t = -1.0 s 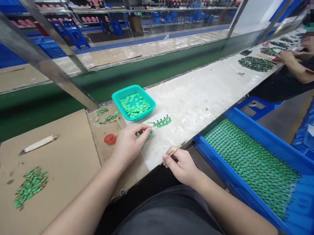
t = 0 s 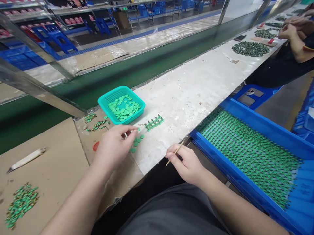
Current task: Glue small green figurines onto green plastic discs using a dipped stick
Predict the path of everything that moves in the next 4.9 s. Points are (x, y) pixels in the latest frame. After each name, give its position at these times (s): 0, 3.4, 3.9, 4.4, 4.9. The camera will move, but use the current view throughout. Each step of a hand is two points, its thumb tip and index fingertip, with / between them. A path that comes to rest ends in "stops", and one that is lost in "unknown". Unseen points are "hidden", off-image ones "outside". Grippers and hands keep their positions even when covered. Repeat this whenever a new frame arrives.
thin wooden glue stick: (175, 152) (96, 141) (95, 146) (83, 171) (96, 182)
right hand: (167, 154)/(169, 161) (87, 150)/(94, 154) (86, 152)/(93, 156) (84, 173)/(86, 174) (95, 181)/(94, 184)

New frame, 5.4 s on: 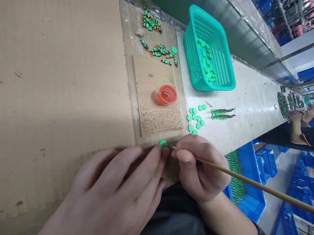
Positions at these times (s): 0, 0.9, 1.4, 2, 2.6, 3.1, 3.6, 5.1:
thin wooden glue stick: (240, 178) (297, 85) (208, 56) (296, 69) (255, 170) (245, 164) (250, 163) (246, 189)
green plastic disc: (163, 143) (162, 144) (162, 143) (162, 141) (162, 141) (162, 142) (162, 142) (162, 152)
left hand: (158, 189)/(163, 169) (159, 181)/(168, 154) unknown
right hand: (180, 153)/(173, 157) (210, 85)/(201, 110) (169, 62)/(177, 94) (196, 77)/(198, 107) (179, 153)/(180, 167) (171, 151)/(178, 165) (178, 150)/(179, 165) (222, 182)/(201, 171)

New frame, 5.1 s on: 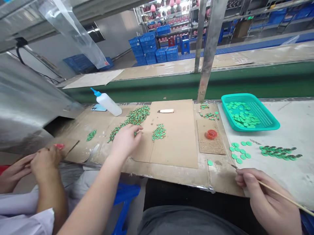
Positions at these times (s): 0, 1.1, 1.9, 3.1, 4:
thin wooden glue stick: (272, 190) (269, 199) (261, 193) (253, 157) (234, 153)
small green and gold figurine: hidden (216, 173) (223, 182) hidden hidden
left hand: (146, 130)/(144, 131) (214, 172)/(206, 166) (222, 184)/(215, 183) (211, 154)/(210, 156) (214, 158)/(215, 159)
right hand: (242, 172)/(236, 174) (222, 180)/(227, 175) (227, 195)/(231, 186) (251, 157)/(253, 158) (220, 155)/(223, 165)

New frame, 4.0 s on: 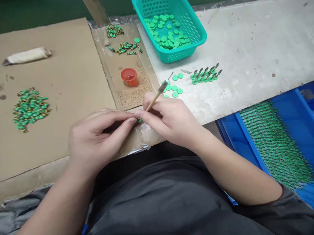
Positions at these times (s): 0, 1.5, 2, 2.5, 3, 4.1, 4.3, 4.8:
thin wooden glue stick: (155, 99) (164, 90) (151, 94) (149, 94) (142, 104) (173, 111) (183, 108) (172, 105)
green plastic disc: (139, 119) (139, 120) (139, 121) hidden hidden (112, 160) (148, 125) (152, 125)
small green and gold figurine: hidden hidden hidden hidden hidden (90, 148) (145, 123) (151, 124)
left hand: (135, 119)/(137, 119) (133, 120)/(136, 120) (135, 121)/(140, 120) (135, 121)/(138, 121) (133, 120)/(137, 123) (96, 125)/(115, 137) (140, 125)/(147, 125) (147, 126)/(149, 125)
right hand: (134, 112)/(145, 123) (141, 108)/(149, 118) (129, 112)/(139, 122) (126, 113)/(138, 122) (125, 117)/(129, 121) (153, 118)/(156, 129) (163, 117)/(161, 124) (153, 120)/(159, 130)

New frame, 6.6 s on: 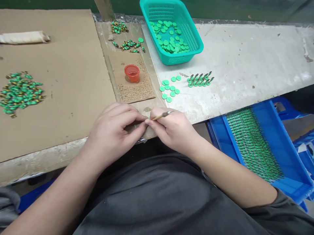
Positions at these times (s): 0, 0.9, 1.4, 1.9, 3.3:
thin wooden glue stick: (159, 117) (245, 112) (242, 114) (242, 114) (231, 128)
left hand: (146, 121)/(144, 124) (207, 94)/(201, 98) (207, 102)/(204, 95) (204, 102)/(202, 94) unknown
right hand: (146, 120)/(149, 128) (231, 108)/(226, 116) (232, 110)/(228, 117) (233, 111)/(228, 118) (220, 134)/(209, 134)

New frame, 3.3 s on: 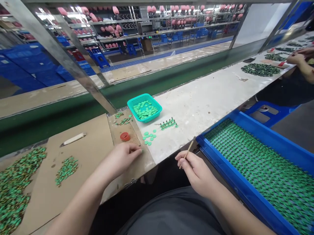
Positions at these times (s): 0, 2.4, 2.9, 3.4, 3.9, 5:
thin wooden glue stick: (187, 152) (126, 128) (126, 128) (124, 149) (128, 161) (129, 156)
right hand: (180, 159)/(175, 161) (116, 135)/(122, 139) (116, 135)/(122, 139) (123, 149)/(120, 151) (123, 158)/(126, 165) (127, 157)/(122, 161)

